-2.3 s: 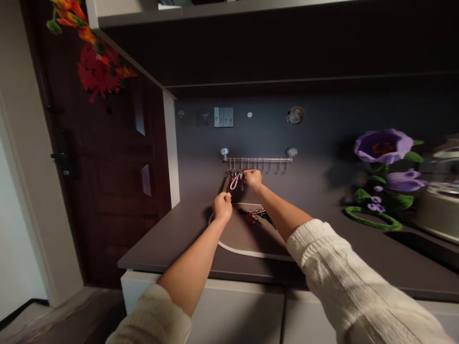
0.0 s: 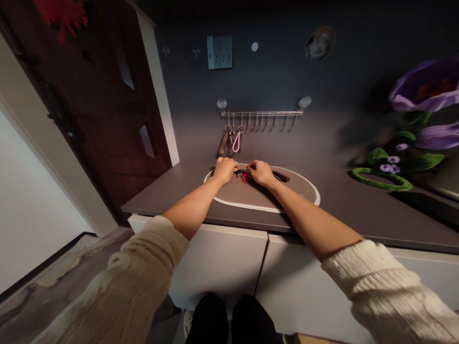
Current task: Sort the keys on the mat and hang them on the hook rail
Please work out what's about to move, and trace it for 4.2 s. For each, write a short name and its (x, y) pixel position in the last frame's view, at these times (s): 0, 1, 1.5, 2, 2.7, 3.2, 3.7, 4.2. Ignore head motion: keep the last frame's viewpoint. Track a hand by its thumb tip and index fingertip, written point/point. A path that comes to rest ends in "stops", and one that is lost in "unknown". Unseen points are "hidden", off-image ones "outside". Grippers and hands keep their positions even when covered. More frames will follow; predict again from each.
small black-headed key: (240, 174) (242, 167) (245, 166) (250, 160) (250, 133) stops
left hand: (237, 170)/(238, 171) (240, 161)/(242, 160) (243, 161)/(245, 160) (241, 162)/(244, 163) stops
right hand: (248, 168)/(246, 169) (245, 164)/(243, 164) (247, 162)/(246, 163) (253, 156)/(251, 158) (255, 126)/(252, 127) (253, 129)/(251, 129) unknown

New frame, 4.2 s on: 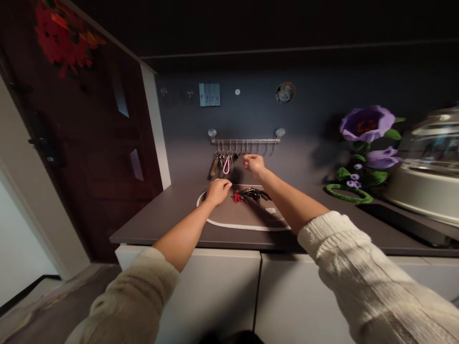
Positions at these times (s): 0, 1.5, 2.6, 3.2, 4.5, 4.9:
keys with red strap: (237, 198) (236, 198) (235, 193) (234, 186) (237, 185) (243, 183)
left hand: (230, 184)/(232, 186) (238, 191)/(236, 194) (234, 180)/(234, 183) (235, 174)/(235, 175) (234, 171)/(233, 172) (240, 178)/(240, 179)
right hand: (244, 158)/(243, 159) (246, 186)/(244, 185) (246, 187)/(243, 186) (241, 186)/(240, 188) (241, 177)/(240, 178) (245, 171)/(242, 171)

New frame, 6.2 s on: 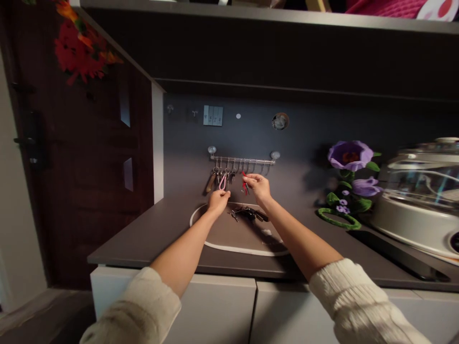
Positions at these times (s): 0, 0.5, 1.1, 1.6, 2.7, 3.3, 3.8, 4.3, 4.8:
keys with red strap: (245, 185) (243, 176) (241, 179) stops
silver keys on ring: (234, 215) (234, 215) (234, 215) (234, 215) (232, 213) (233, 210) (235, 205) (237, 203) (243, 202)
left hand: (230, 191)/(231, 197) (227, 194)/(227, 199) (225, 194)/(226, 198) (226, 195)/(226, 199) (229, 211)/(230, 212) (231, 204)/(232, 206) (234, 200)/(233, 200) stops
right hand: (243, 177)/(246, 177) (242, 168)/(243, 167) (240, 175)/(240, 174) (240, 177)/(241, 177) (240, 213)/(234, 210) (237, 208)/(234, 207) (238, 203)/(235, 202) (239, 200)/(239, 203) (245, 196)/(244, 199)

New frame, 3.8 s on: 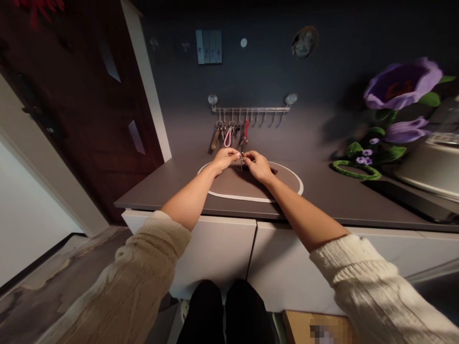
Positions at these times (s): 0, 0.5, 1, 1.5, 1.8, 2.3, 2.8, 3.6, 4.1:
silver keys on ring: (242, 160) (244, 158) (250, 157) (258, 137) (254, 131) (252, 127) (251, 128) stops
right hand: (245, 158)/(242, 158) (246, 154)/(246, 158) (253, 151)/(252, 154) (260, 131)/(259, 136) (256, 126)/(255, 129) (254, 120)/(252, 124) (253, 121)/(252, 124) (254, 127)/(253, 128) unknown

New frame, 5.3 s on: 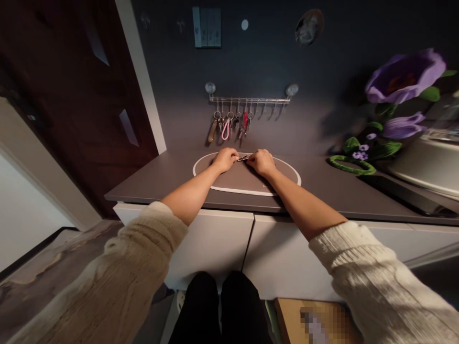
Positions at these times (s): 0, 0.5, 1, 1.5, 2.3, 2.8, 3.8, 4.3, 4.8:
black-headed key on ring: (244, 159) (245, 158) (245, 158) (245, 159) (247, 153) (243, 151) (247, 154) (257, 138) (261, 117)
left hand: (238, 158)/(239, 158) (236, 158)/(238, 159) (238, 157)/(241, 157) (242, 155)/(245, 158) (244, 151)/(243, 154) (242, 145)/(239, 146) (247, 148)/(244, 149) (245, 150)/(244, 156) (242, 151)/(241, 159)
right hand: (248, 161)/(248, 161) (249, 162)/(251, 163) (249, 160)/(249, 163) (249, 154)/(247, 160) (252, 148)/(248, 151) (247, 153)/(245, 150) (248, 148)/(250, 150) (260, 133)/(261, 136) (263, 108)/(259, 112)

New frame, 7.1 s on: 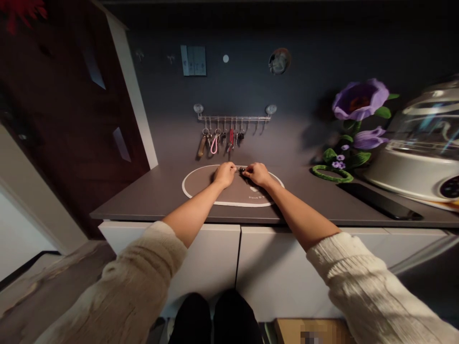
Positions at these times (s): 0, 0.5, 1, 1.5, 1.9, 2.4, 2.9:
left hand: (235, 168)/(237, 169) (235, 168)/(237, 170) (237, 167)/(239, 169) (244, 168)/(244, 168) (241, 165)/(243, 167) (235, 159)/(238, 162) (237, 157)/(238, 160)
right hand: (243, 172)/(245, 172) (247, 171)/(247, 173) (247, 163)/(248, 164) (249, 158)/(250, 159) (249, 158)/(250, 159) (247, 160)/(248, 159) (244, 162)/(244, 160)

